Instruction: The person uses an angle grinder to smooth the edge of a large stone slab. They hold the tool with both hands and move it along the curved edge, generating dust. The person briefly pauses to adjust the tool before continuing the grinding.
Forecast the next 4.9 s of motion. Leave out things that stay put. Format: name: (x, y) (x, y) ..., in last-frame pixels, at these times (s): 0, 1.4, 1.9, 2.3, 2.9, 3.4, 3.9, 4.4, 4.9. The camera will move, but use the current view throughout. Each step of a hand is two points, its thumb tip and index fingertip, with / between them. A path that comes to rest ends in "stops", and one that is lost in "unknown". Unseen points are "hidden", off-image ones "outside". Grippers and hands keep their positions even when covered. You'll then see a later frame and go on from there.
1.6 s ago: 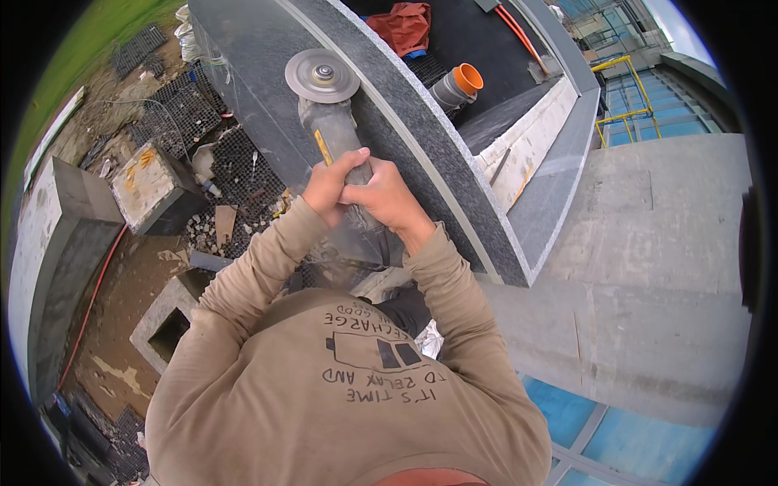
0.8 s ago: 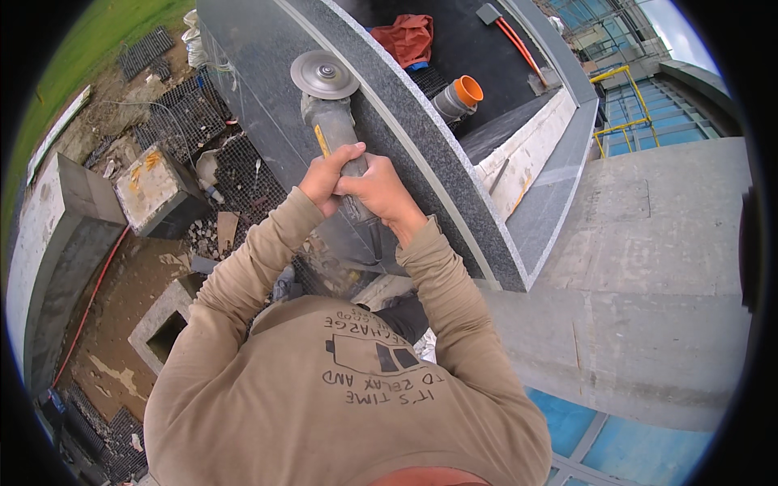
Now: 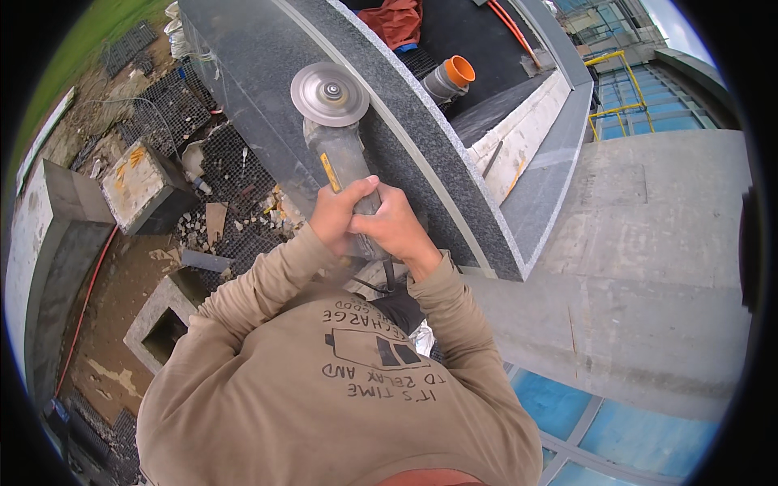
grey angle grinder: (340, 154) (323, 112) (325, 121) (343, 152) (356, 176) (366, 193) (374, 206) (377, 212) (382, 223)
left hand: (369, 179)/(372, 179) (349, 128)/(354, 137) (351, 139)/(356, 145) (372, 177)/(373, 179) (381, 203)/(384, 204) (393, 222)/(394, 223) (400, 236)/(400, 236) (401, 245)/(401, 243) (404, 256)/(404, 254)
right hand: (348, 220)/(346, 196) (327, 170)/(327, 154) (330, 182)/(330, 164) (349, 219)/(348, 196) (360, 245)/(362, 217) (371, 263)/(370, 236) (376, 276)/(376, 248) (377, 282)/(378, 255) (380, 295)/(382, 264)

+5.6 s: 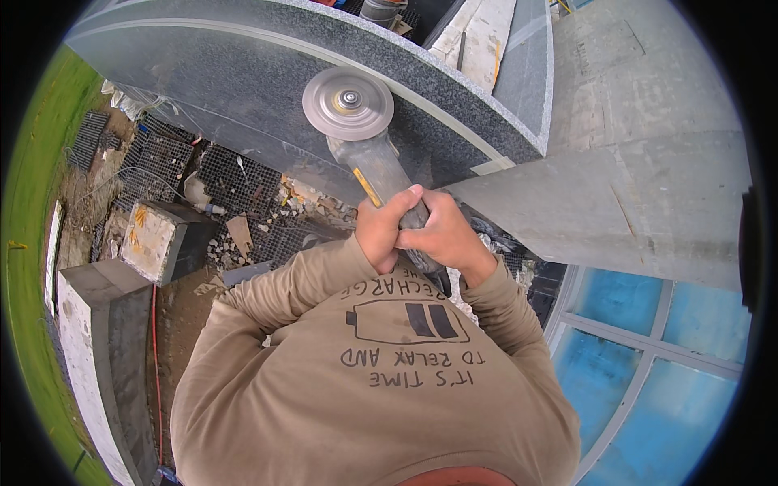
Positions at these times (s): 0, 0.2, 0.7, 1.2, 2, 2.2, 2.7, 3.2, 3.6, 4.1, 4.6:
grey angle grinder: (377, 164) (379, 164) (362, 153) (322, 129) (283, 107) (276, 103) (265, 96) (258, 89) (252, 80) (281, 104) (275, 99)
left hand: (413, 189)/(415, 188) (416, 192)/(418, 191) (398, 179)/(402, 178) (360, 148)/(364, 149) (312, 120)/(324, 121) (306, 115)/(317, 116) (294, 104)/(305, 105) (284, 95)/(297, 97) (276, 84)/(290, 88) (309, 114)/(319, 115) (303, 107)/(315, 107)
right hand: (399, 239)/(394, 205) (402, 240)/(397, 206) (388, 226)/(381, 198) (351, 197)/(346, 173) (309, 167)/(307, 152) (301, 162)/(300, 146) (289, 150)/(289, 138) (281, 141)/(279, 130) (269, 130)/(273, 121) (306, 163)/(304, 147) (300, 156)/(295, 140)

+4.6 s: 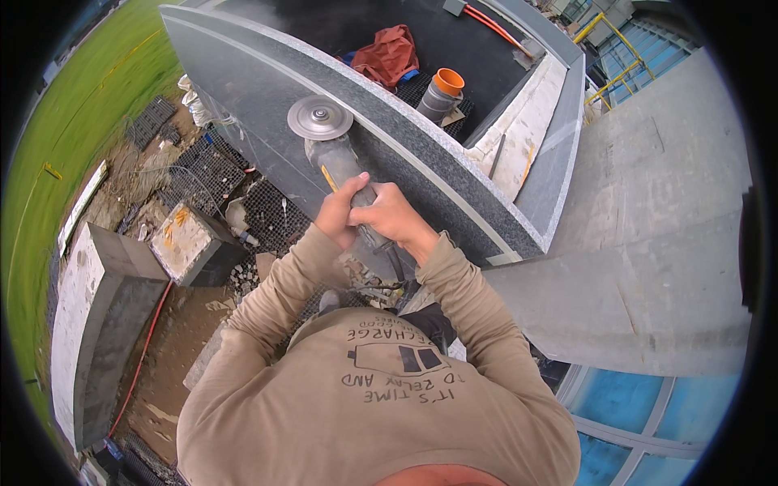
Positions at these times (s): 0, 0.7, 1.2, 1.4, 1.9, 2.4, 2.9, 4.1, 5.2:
grey angle grinder: (340, 163) (330, 142) (354, 174) (358, 178) (346, 166) (326, 153) (311, 139) (302, 136) (292, 130)
left hand: (361, 177)/(370, 179) (351, 152)/(362, 160) (380, 189)/(386, 194) (385, 194)/(389, 196) (372, 180)/(379, 185) (336, 164)/(354, 166) (318, 159)/(312, 135) (304, 152)/(303, 141) (291, 129)/(304, 128)
right hand: (350, 217)/(348, 203) (338, 194)/(337, 185) (368, 230)/(365, 215) (373, 234)/(370, 218) (361, 220)/(358, 205) (335, 207)/(344, 197) (318, 190)/(330, 174) (312, 193)/(324, 176) (298, 186)/(300, 158)

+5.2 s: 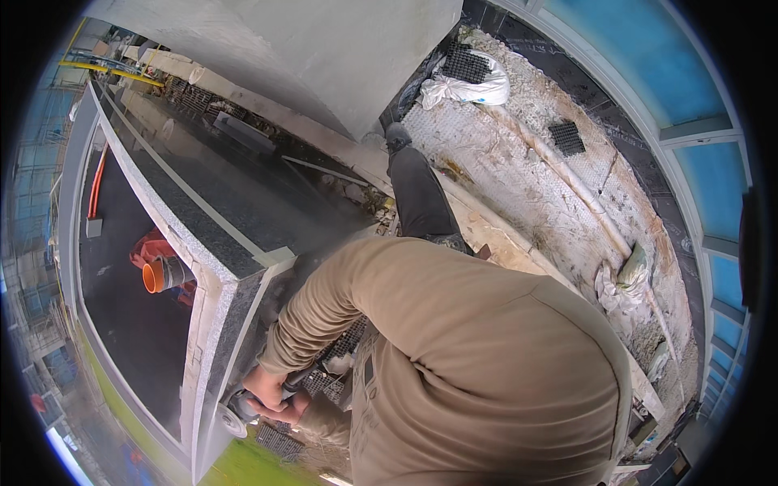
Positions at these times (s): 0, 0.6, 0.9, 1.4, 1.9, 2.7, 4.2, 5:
grey angle grinder: (249, 405) (263, 390) (271, 378) (260, 382) (250, 382) (262, 372) (278, 357) (269, 369)
left hand: (249, 395)/(244, 379) (271, 382)/(270, 358) (275, 364)/(276, 349) (262, 364)/(264, 350) (249, 366)/(253, 350) (263, 356)/(264, 341) (286, 344)/(289, 329) (273, 356)/(275, 341)
right hand: (287, 407)/(267, 399) (307, 385)/(300, 364) (308, 372)/(296, 353) (296, 376)/(287, 368) (284, 375)/(276, 367) (298, 366)/(287, 358) (327, 357)/(310, 344) (310, 368)/(296, 358)

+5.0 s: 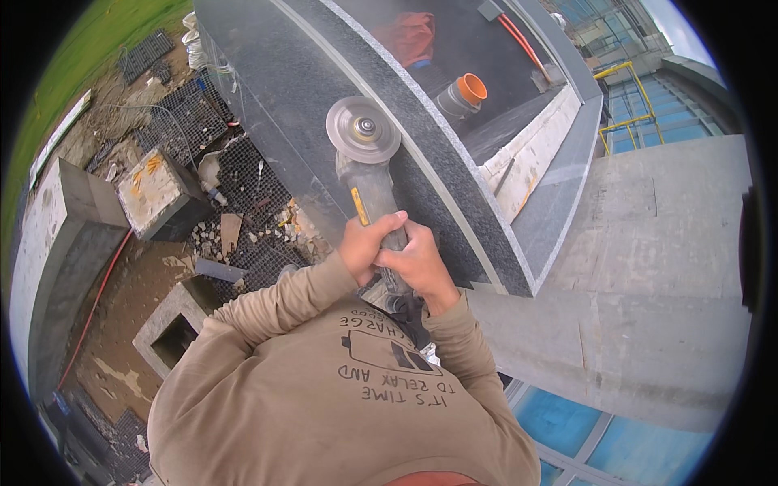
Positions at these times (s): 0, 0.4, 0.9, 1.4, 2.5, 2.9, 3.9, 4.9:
grey angle grinder: (372, 187) (368, 178) (363, 165) (365, 171) (390, 224) (389, 221) (377, 199) (364, 169)
left hand: (399, 214)/(401, 215) (395, 203)/(397, 204) (391, 191)/(393, 193) (387, 197)/(391, 200) (412, 254)/(413, 251) (409, 250)/(411, 247) (397, 225)/(400, 228) (383, 191)/(387, 198)
right hand: (376, 254)/(374, 229) (373, 243)/(371, 219) (368, 231)/(364, 208) (369, 237)/(367, 213) (389, 292)/(392, 266) (385, 289)/(390, 262) (377, 267)/(378, 239) (365, 234)/(363, 212)

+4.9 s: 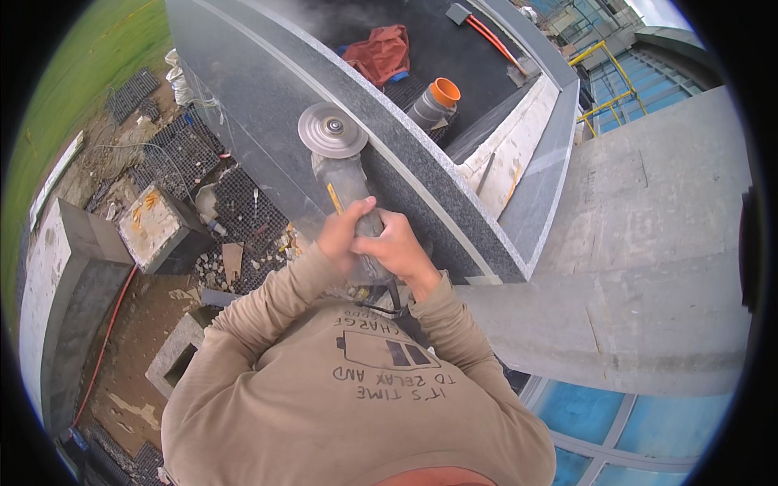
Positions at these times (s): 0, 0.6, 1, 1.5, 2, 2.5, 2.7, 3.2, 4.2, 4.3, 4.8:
grey angle grinder: (346, 181) (354, 192) (371, 219) (361, 206) (350, 186) (360, 201) (371, 216) (380, 231) (367, 208) (365, 205) (359, 195)
left hand: (367, 200)/(373, 207) (377, 212)/(381, 217) (395, 242)/(398, 245) (384, 228)/(388, 230) (371, 203)/(377, 211) (383, 219)/(388, 224) (395, 237)/(398, 239) (404, 251)/(406, 249) (390, 226)/(396, 231) (388, 223)/(394, 229) (383, 214)/(387, 220)
right hand: (354, 242)/(351, 221) (362, 256)/(361, 235) (381, 285)/(380, 260) (373, 270)/(371, 245) (361, 247)/(360, 228) (373, 262)/(371, 242) (385, 280)/(383, 254) (398, 293)/(393, 266) (382, 270)/(379, 246) (381, 268)/(377, 244) (374, 257)/(371, 237)

